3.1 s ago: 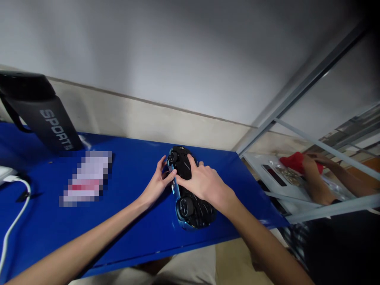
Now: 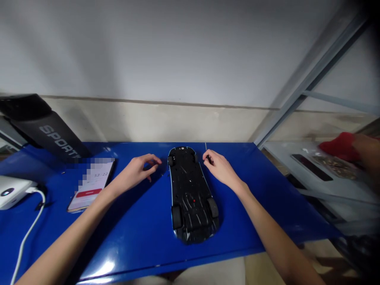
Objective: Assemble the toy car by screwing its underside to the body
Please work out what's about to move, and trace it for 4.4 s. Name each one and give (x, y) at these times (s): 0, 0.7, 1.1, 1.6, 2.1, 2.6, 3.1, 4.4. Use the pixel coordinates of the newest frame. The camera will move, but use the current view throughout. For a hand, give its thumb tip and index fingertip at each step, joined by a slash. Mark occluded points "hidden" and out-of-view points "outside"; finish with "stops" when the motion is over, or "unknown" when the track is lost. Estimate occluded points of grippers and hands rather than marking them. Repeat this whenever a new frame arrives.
tiny silver screw: (162, 176) (163, 173) (170, 170) (175, 180) (174, 182) (175, 181) hidden hidden
left hand: (160, 166)/(163, 164) (163, 171)/(163, 173) (168, 171)/(169, 171) (174, 181)/(172, 181) (175, 181)/(171, 180) (176, 179)/(172, 179) (174, 177)/(173, 175) (176, 179)/(175, 175)

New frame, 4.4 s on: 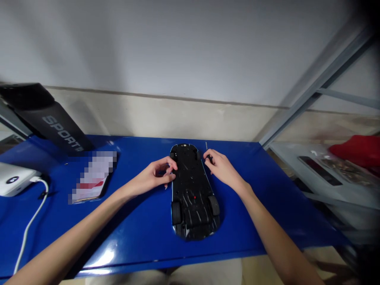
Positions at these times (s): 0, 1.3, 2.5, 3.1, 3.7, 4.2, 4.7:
small black-handled screwdriver: (210, 157) (206, 147) (173, 156) (175, 158) stops
left hand: (178, 176)/(176, 171) (175, 174)/(174, 170) (172, 170)/(161, 169) (172, 169)/(163, 170) (172, 168)/(166, 170) stops
right hand: (208, 159)/(205, 160) (206, 152)/(207, 147) (168, 158)/(173, 161) (169, 159)/(174, 162) (168, 158)/(166, 159) stops

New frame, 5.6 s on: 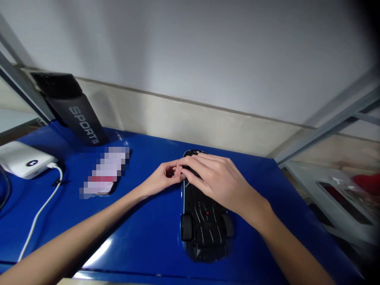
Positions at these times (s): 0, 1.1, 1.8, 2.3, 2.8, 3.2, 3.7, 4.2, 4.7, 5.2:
small black-handled screwdriver: (191, 172) (192, 174) (192, 167) (216, 156) (224, 155) (236, 151) (241, 149) stops
tiny silver screw: hidden hidden hidden (174, 175) (176, 173) (189, 162) (233, 186) (226, 190) stops
left hand: (187, 176)/(183, 176) (186, 177)/(177, 177) (188, 177)/(179, 176) (174, 166)/(174, 168) (177, 170)/(176, 173) (189, 162)/(189, 160) (234, 186)/(232, 186) (228, 190)/(226, 187) stops
right hand: (188, 172)/(181, 169) (183, 174)/(183, 171) (191, 170)/(187, 167) (227, 154)/(223, 157) (235, 153)/(232, 157) (247, 151)/(243, 155) (251, 151)/(248, 153) stops

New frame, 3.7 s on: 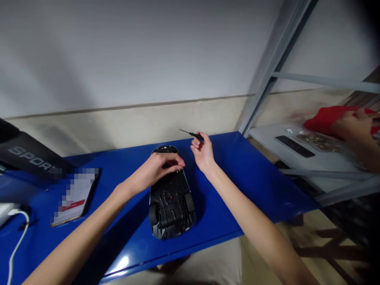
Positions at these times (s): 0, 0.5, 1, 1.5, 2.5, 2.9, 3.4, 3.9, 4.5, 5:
blue toy car with black underside: (170, 192) (170, 192) (170, 192) (170, 192) (170, 192) (170, 192) (161, 189) stops
small black-handled screwdriver: (192, 135) (193, 136) (193, 135) (194, 135) (193, 134) (180, 143) (162, 155) (176, 159) (172, 161) (172, 161)
left hand: (183, 167)/(185, 168) (184, 172)/(185, 171) (184, 172)/(185, 173) (183, 173)/(185, 172) (181, 165)/(184, 164) (151, 159)/(146, 151) (150, 165)/(150, 154) stops
right hand: (200, 133)/(199, 135) (200, 134)/(199, 136) (200, 133)/(199, 135) (201, 133)/(200, 135) (200, 132)/(199, 135) (188, 137)/(186, 141) (173, 146)/(171, 149) (173, 148)/(178, 158) (172, 155)/(166, 151) (172, 157)/(166, 155)

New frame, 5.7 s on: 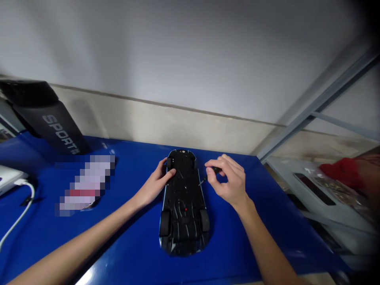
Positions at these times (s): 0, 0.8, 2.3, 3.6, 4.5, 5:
small black-handled screwdriver: (210, 175) (209, 175) (209, 173) (212, 190) stops
right hand: (210, 171)/(205, 168) (212, 171)/(204, 167) (210, 170)/(207, 168) (206, 161)/(204, 164) stops

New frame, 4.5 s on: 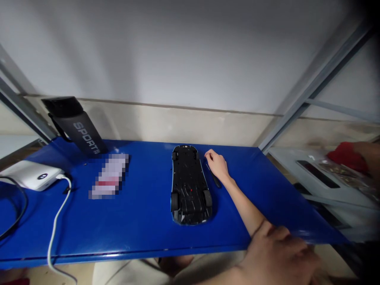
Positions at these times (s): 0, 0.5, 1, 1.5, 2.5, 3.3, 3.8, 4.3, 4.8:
left hand: outside/(315, 270) (324, 277)/(312, 266) outside (320, 278)/(325, 275) (169, 153)/(161, 162) (166, 158)/(166, 160) (155, 161)/(148, 149) (155, 162)/(150, 151) (172, 156)/(172, 149)
right hand: (208, 155)/(205, 157) (207, 155)/(205, 157) (207, 156)/(205, 157) (207, 156)/(204, 158) (207, 157)/(205, 158) (207, 169)/(214, 174) (208, 167)/(213, 173) (207, 165)/(213, 173) (209, 172)/(214, 174)

